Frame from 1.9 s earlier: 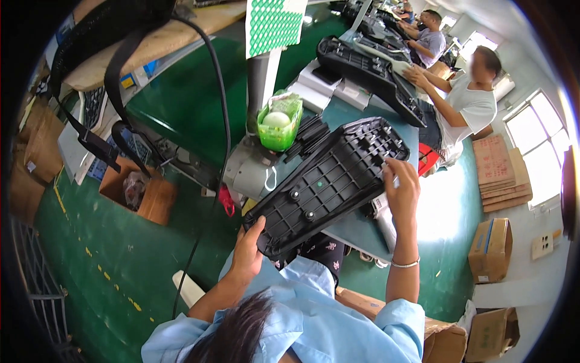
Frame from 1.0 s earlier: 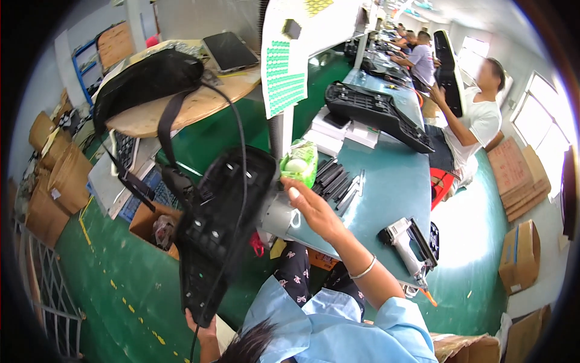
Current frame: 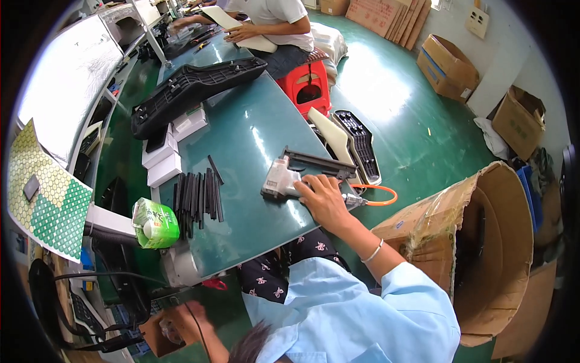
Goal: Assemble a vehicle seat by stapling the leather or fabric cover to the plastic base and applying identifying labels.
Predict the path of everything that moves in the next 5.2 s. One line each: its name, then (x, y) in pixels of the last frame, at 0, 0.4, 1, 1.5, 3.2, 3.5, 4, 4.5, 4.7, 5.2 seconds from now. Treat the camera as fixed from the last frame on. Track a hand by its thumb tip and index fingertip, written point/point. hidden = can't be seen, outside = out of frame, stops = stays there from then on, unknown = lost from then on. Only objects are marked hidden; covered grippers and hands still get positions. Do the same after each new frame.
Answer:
black vehicle seat: (192, 89) (192, 89) (192, 88) (192, 65) (225, 274) (224, 271) (223, 273) (219, 270) (218, 272) (219, 279)
silver pneumatic staple gun: (304, 179) (289, 155) stops
left hand: (176, 313)/(182, 306) (229, 271)/(228, 269) (240, 251)/(236, 249) (240, 248)/(237, 247) (124, 324)/(172, 278) (112, 306)/(173, 269) (108, 308)/(175, 276) (111, 236)/(172, 194) (127, 232)/(186, 189) (132, 242)/(180, 205)
right hand: (299, 199)/(293, 182) (276, 160)/(276, 148) (181, 104)/(173, 98) (192, 87)/(182, 78) (213, 211)/(193, 184) (208, 183)/(189, 170) (204, 181)/(184, 168) (218, 187)/(213, 176) (218, 212)/(215, 197) (217, 201)/(208, 202)

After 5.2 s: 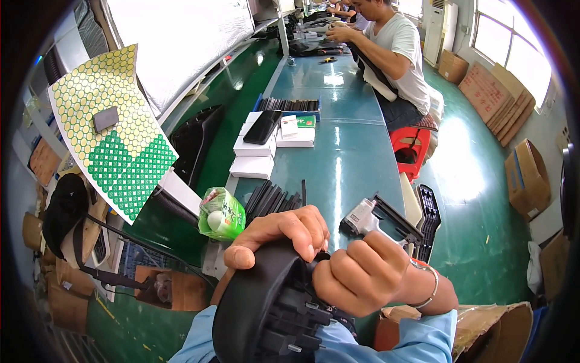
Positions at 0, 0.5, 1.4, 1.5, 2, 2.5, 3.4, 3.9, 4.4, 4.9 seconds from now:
left hand: (234, 267)/(304, 259) (236, 281)/(304, 275) (243, 281)/(284, 277) (241, 281)/(284, 279) (237, 284)/(286, 285) (236, 279)/(279, 282) (234, 247)/(284, 276) (238, 245)/(285, 274) (227, 238)/(295, 284) (235, 231)/(303, 292)
right hand: (329, 263)/(328, 267) (322, 283)/(325, 284) (337, 271)/(342, 274) (335, 278)/(341, 281) (316, 290)/(319, 288) (324, 305)/(335, 304) (328, 298)/(333, 292) (334, 294)/(340, 292) (315, 313)/(326, 311) (328, 304)/(334, 303)

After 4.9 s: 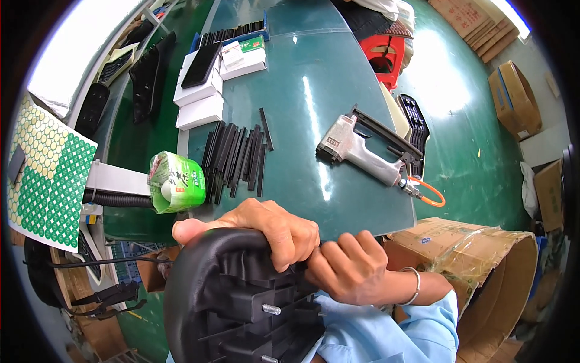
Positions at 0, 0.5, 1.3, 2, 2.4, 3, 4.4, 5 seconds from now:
black vehicle seat: (241, 299) (239, 299) (232, 301) (225, 306) (235, 294) (271, 262) (319, 347) (325, 339)
left hand: (158, 222)/(276, 276) (177, 205)/(276, 272) (257, 213)/(283, 263) (220, 180)/(260, 182) (204, 176)/(235, 158) (97, 308)/(147, 143) (270, 309)/(306, 141) outside/(347, 293)
right hand: (321, 264)/(327, 265) (310, 282)/(325, 281) (310, 259)/(324, 250) (212, 259)/(174, 247) (209, 270)/(169, 229) (231, 85)/(222, 80) (361, 236)/(381, 223) (345, 252)/(345, 253)

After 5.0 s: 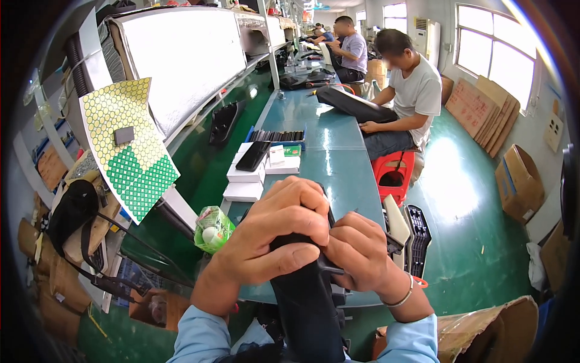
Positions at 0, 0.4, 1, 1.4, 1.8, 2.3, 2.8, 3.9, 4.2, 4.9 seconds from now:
black vehicle seat: (305, 286) (305, 296) (313, 296) (309, 302) (308, 304) (309, 299) (314, 310) (316, 313) (328, 271) (325, 270)
left hand: (309, 254)/(316, 236) (309, 244)/(305, 239) (324, 243)/(319, 238) (321, 253)/(308, 245) (318, 252)/(303, 243) (321, 252)/(303, 246) (335, 276)/(316, 261) (348, 271)/(320, 267) (367, 302)/(341, 286) (358, 274)/(329, 274)
right hand: (322, 257)/(320, 244) (320, 262)/(314, 251) (338, 259)/(346, 270) (327, 261)/(315, 264) (329, 282)/(340, 284) (347, 266)/(354, 292) (333, 259)/(324, 282) (326, 288)/(337, 299) (331, 283)/(331, 290) (313, 317)/(336, 316)

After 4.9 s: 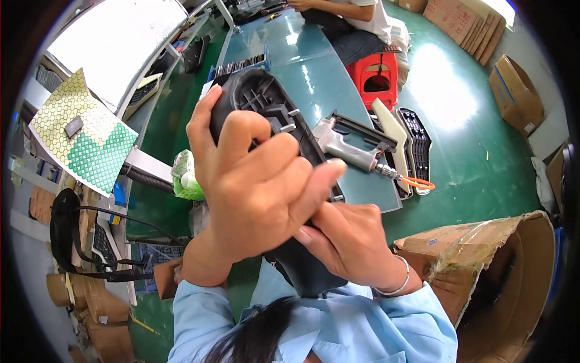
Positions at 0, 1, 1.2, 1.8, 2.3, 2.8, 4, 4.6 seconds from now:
black vehicle seat: (285, 172) (252, 220) (281, 221) (283, 261) (275, 243) (288, 220) (261, 235) (266, 236)
silver pneumatic staple gun: (352, 145) (352, 145) (352, 145) (352, 145) (340, 143) (385, 130) (380, 198) (362, 204)
left hand: (325, 169)/(288, 175) (136, 273)/(170, 242) (169, 261)/(199, 236) (191, 266)/(204, 254) (189, 291)/(197, 281) (213, 279)/(221, 268) (164, 265)/(165, 258) (166, 271)/(166, 263)
right hand: (289, 237)/(319, 231) (425, 281)/(402, 254) (437, 268)/(420, 248) (412, 191)/(396, 189) (351, 164)/(353, 142) (387, 149)/(393, 141) (385, 224)/(395, 214) (363, 231)/(369, 228)

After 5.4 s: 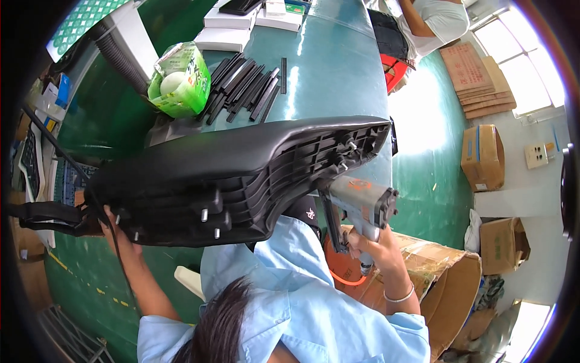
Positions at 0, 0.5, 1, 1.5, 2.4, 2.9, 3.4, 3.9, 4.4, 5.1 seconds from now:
black vehicle seat: (236, 184) (252, 177) (254, 175) (267, 161) (284, 156) (301, 150) (301, 148) (301, 146) (304, 141) (373, 98)
silver pneumatic staple gun: (355, 209) (343, 211) (342, 219) (355, 211) (354, 217) (339, 220) (331, 231) (320, 232) (308, 240) (371, 238)
left hand: (105, 210)/(106, 197) (128, 202)/(126, 187) (129, 199)/(126, 185) (151, 202)/(150, 186) (217, 213)/(195, 186) (243, 206)/(215, 178) (247, 206)/(224, 169) (241, 204)/(222, 169) (378, 67)/(347, 60) outside/(402, 1)
right hand: (349, 235)/(350, 230) (342, 240)/(343, 231) (346, 252)/(345, 238) (347, 240)/(352, 234) (343, 245)/(345, 232) (328, 252)/(334, 244) (320, 263)/(328, 257) (314, 264)/(313, 257) (302, 275)/(305, 257) (354, 262)/(357, 250)

